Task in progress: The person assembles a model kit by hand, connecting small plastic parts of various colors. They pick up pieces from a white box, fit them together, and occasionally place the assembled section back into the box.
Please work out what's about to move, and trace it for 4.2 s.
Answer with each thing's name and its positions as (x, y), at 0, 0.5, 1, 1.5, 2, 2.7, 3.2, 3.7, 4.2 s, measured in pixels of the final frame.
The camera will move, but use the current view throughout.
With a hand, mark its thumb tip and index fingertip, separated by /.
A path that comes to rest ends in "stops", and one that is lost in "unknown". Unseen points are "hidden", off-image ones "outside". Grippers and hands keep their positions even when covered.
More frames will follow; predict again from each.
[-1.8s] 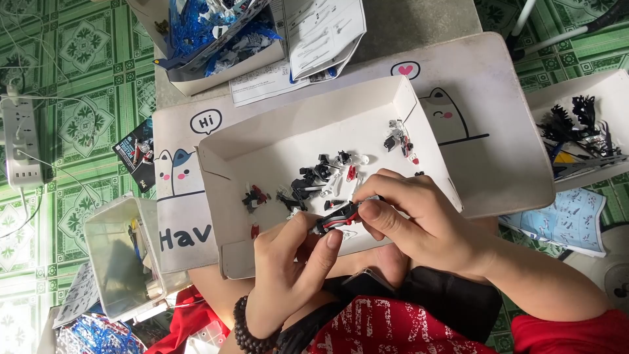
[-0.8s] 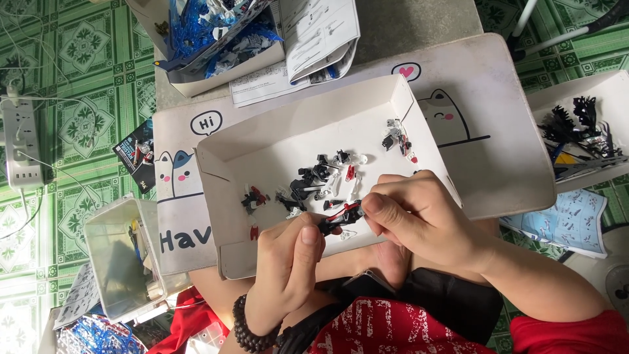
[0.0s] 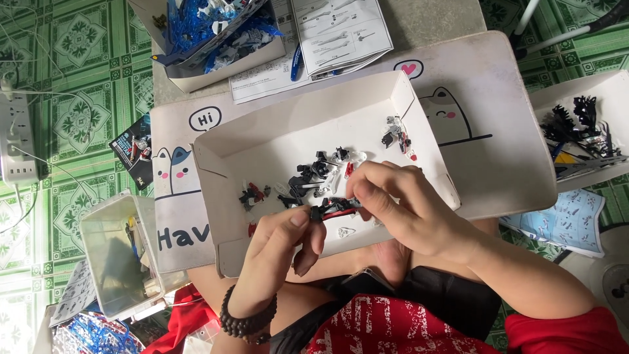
black and red model kit assembly: (335, 207) (340, 209) (340, 213) (342, 208) (344, 198) (349, 199) (347, 199) (348, 202) (352, 194)
left hand: (303, 212)/(317, 253) (306, 214)/(323, 252) (307, 229)/(329, 260) (310, 223)/(335, 250) (320, 203)/(339, 227) (322, 209)/(334, 227) (339, 210)/(336, 200) (335, 216)/(327, 194) (347, 213)/(339, 198)
right hand: (360, 185)/(352, 205) (357, 209)/(341, 199) (360, 208)/(346, 209) (363, 194)/(367, 220) (364, 184)/(356, 213) (367, 192)/(366, 214) (354, 209)/(349, 206) (357, 213)/(354, 196) (355, 204)/(350, 197)

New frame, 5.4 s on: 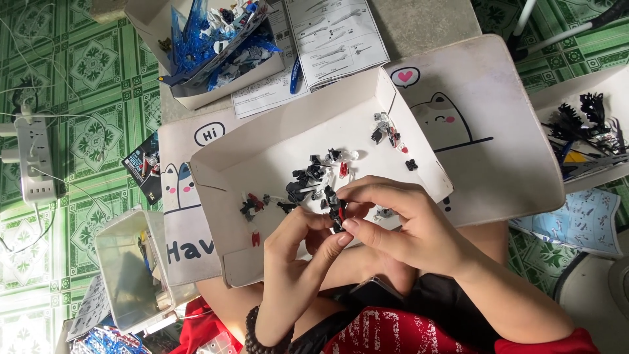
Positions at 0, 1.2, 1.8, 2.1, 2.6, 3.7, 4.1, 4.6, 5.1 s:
black and red model kit assembly: (335, 209) (332, 212) (322, 219) (331, 226) (331, 236) (337, 238) (347, 244) (353, 255) (320, 199)
left hand: (348, 235)/(333, 233) (319, 222)/(318, 209) (292, 228)/(315, 220) (306, 222)/(318, 244) (299, 231)/(318, 254) (325, 244)/(333, 241) (334, 254)/(333, 245) (339, 266)/(340, 252) (313, 205)/(315, 203)
right hand: (351, 223)/(340, 201) (349, 217)/(330, 199) (347, 231)/(325, 201) (352, 235)/(324, 209) (357, 240)/(325, 224) (365, 241)/(342, 224) (336, 254)/(369, 244) (358, 266)/(354, 255) (335, 227)/(327, 203)

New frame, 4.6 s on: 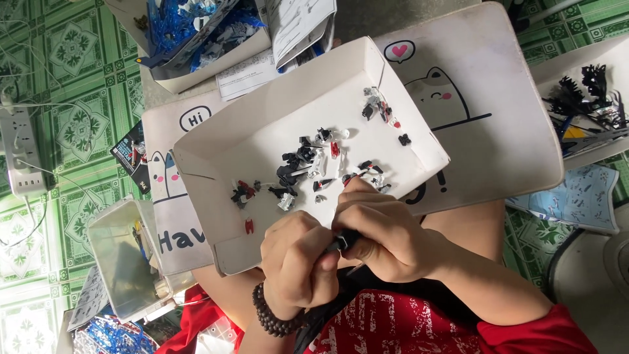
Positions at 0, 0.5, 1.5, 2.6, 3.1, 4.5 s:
black and red model kit assembly: (343, 241) (309, 183) (311, 183) (318, 220) (305, 213) (308, 220)
left hand: (328, 253)/(330, 238) (302, 190)/(305, 187) (325, 218)/(292, 153) (341, 258)/(307, 212) (301, 227)/(291, 214) (300, 221)/(301, 231)
right hand: (347, 252)/(345, 240) (326, 211)/(316, 186) (310, 198)/(320, 172) (326, 236)/(329, 207) (312, 231)/(306, 228) (328, 221)/(328, 242)

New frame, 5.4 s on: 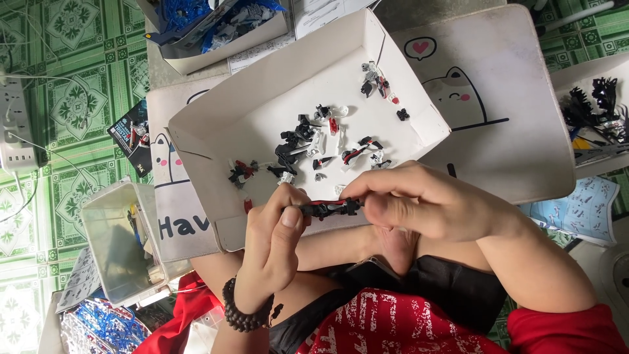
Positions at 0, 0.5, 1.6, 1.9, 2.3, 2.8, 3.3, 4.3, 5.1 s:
black and red model kit assembly: (331, 207) (333, 211) (325, 219) (324, 202) (298, 138) outside outside outside outside
left hand: (292, 209)/(303, 221) (299, 219)/(311, 223) (303, 234)/(304, 225) (306, 218)/(304, 197) (294, 170)/(286, 167) (275, 53)/(232, 62) (278, 19)/(231, 29) (268, 1)/(234, 29) (280, 1)/(260, 30)
right hand: (370, 208)/(341, 210) (368, 209)/(347, 205) (368, 218)/(344, 199) (362, 199)/(340, 182) (318, 140)/(294, 113) outside outside outside outside

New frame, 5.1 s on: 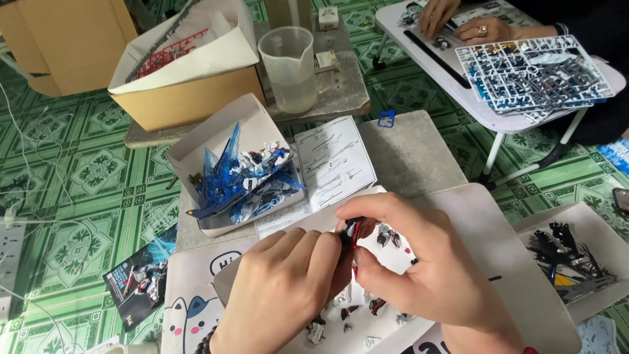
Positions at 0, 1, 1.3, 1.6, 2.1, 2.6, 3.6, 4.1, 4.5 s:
black and red model kit assembly: (351, 236) (353, 232) (360, 243) (351, 242) (355, 259) (350, 248) (359, 238) (360, 246) (356, 248)
left hand: (339, 244)/(322, 260) (347, 250)/(326, 252) (346, 251)/(335, 237) (358, 263)/(335, 222) (334, 288)/(352, 265) (341, 275)/(344, 240) (356, 258)/(353, 221) (359, 269)/(349, 235) (357, 269)/(348, 236)
right hand: (363, 250)/(344, 217) (362, 251)/(353, 208) (381, 254)/(380, 220) (385, 238)/(390, 223) (393, 261)/(404, 254) (385, 251)/(388, 248) (382, 238)/(366, 224) (381, 242)/(362, 229) (375, 242)/(357, 229)

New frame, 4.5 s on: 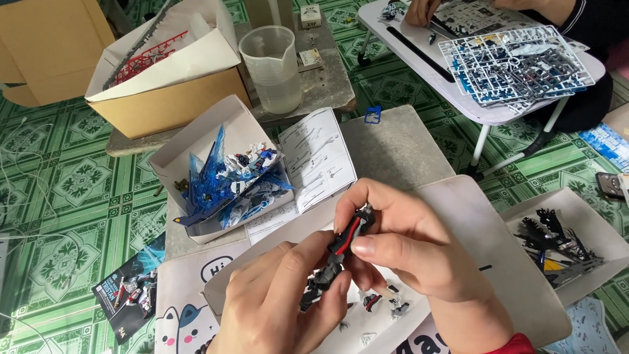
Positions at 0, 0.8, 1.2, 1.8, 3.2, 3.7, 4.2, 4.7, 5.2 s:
black and red model kit assembly: (341, 250) (340, 250) (338, 256) (318, 243) (334, 226) (340, 233) (344, 228) (336, 229) (333, 217)
left hand: (343, 271)/(332, 238) (328, 279)/(331, 243) (315, 273)/(333, 265) (329, 264)/(321, 251) (334, 249)/(334, 222) (338, 256)/(338, 233) (339, 249)/(342, 221) (330, 257)/(328, 227) (331, 251)/(329, 256)
right hand: (360, 243)/(342, 230) (353, 242)/(335, 236) (356, 245)/(344, 249) (342, 254)/(321, 221) (349, 244)/(336, 224) (357, 250)/(344, 229) (364, 241)/(345, 219) (356, 238)/(335, 215) (347, 235)/(344, 220)

